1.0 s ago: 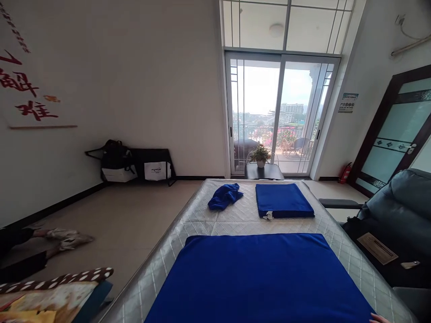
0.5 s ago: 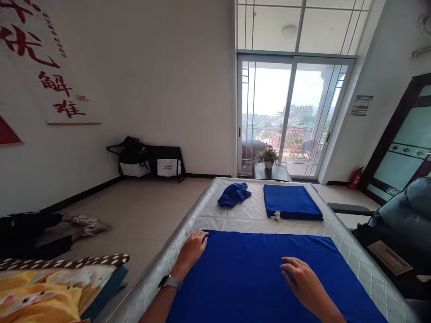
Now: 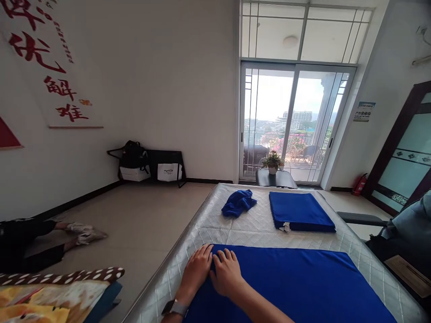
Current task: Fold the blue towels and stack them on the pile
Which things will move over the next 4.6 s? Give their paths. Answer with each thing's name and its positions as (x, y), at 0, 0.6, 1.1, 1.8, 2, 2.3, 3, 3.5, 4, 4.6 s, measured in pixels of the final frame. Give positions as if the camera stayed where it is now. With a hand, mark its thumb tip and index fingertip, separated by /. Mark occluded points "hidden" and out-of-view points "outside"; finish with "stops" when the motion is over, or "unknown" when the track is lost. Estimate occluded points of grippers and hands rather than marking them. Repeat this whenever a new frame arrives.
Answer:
large blue towel: (284, 285) (279, 269) (283, 288) (275, 295) (275, 293) (274, 291) (273, 299) (275, 296) (276, 291) (276, 289)
left hand: (209, 255)/(213, 246) (209, 255)/(215, 245) (212, 255)/(214, 244) (212, 255)/(214, 243) (212, 254)/(215, 243) (213, 254)/(215, 243) (213, 256)/(214, 244) (214, 255)/(215, 246) (218, 258)/(218, 245) (218, 258)/(218, 244)
right hand: (210, 273)/(213, 255) (209, 264)/(211, 247) (215, 263)/(221, 246) (298, 261)/(300, 248) (328, 264)/(328, 251) (346, 267)/(347, 255) (343, 264)/(344, 255) (226, 270)/(229, 253) (227, 268)/(231, 250) (293, 264)/(294, 250)

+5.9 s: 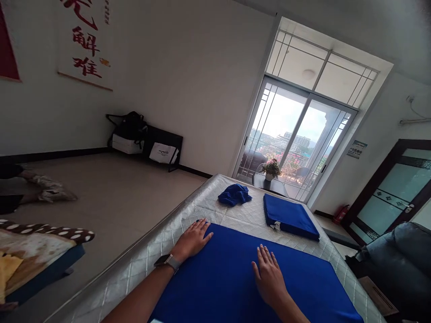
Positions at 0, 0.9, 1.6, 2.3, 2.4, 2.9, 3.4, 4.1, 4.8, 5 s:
large blue towel: (263, 274) (259, 281) (258, 284) (259, 285) (259, 284) (256, 285) (250, 286) (259, 285) stops
right hand: (252, 263)/(256, 248) (260, 248)/(263, 238) (319, 271)/(320, 262) (210, 286)/(218, 256) (218, 288)/(225, 259) (300, 303)/(303, 283) outside/(360, 314) (216, 250)/(220, 236) (218, 239)/(223, 228) (229, 240)/(233, 230)

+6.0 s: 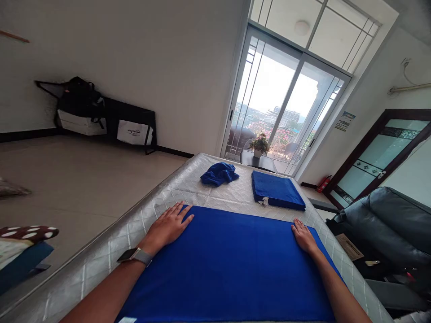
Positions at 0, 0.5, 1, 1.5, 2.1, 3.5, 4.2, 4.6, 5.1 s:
right hand: (292, 228)/(293, 220) (305, 230)/(306, 223) (301, 227)/(302, 218) (165, 260)/(181, 230) (179, 271)/(193, 242) (320, 266)/(324, 258) (202, 228)/(211, 214) (248, 227)/(251, 215) (303, 232)/(303, 225)

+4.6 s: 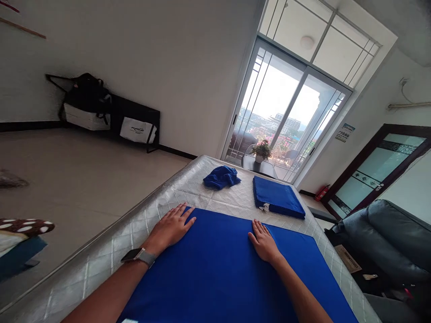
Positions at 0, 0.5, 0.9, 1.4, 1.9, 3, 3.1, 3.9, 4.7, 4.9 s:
right hand: (249, 233)/(252, 221) (302, 241)/(302, 233) (306, 241)/(308, 235) (253, 235)/(255, 223) (199, 227)/(207, 213) (252, 233)/(254, 221) (263, 235)/(264, 223) unknown

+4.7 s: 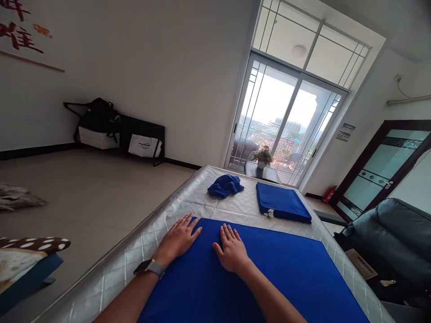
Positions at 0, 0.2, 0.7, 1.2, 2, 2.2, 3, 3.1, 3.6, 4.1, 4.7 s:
right hand: (214, 244)/(221, 227) (218, 242)/(224, 226) (274, 241)/(277, 231) (315, 247)/(318, 240) (190, 271)/(203, 242) (194, 268)/(207, 242) (324, 283)/(325, 270) (337, 294)/(334, 282) (273, 282)/(273, 259) (206, 254)/(216, 233) (301, 246)/(301, 236)

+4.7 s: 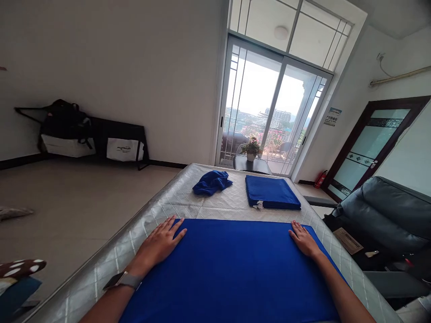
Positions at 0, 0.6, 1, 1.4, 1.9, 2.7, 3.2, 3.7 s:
large blue towel: (241, 266) (243, 266) (246, 263) (246, 263) (245, 264) (245, 264) (246, 262) (246, 258)
right hand: (290, 232)/(291, 223) (303, 230)/(302, 223) (241, 233)/(242, 221) (194, 241)/(200, 223) (237, 238)/(237, 223) (300, 234)/(302, 228) (230, 238)/(230, 225) (194, 240)/(197, 224)

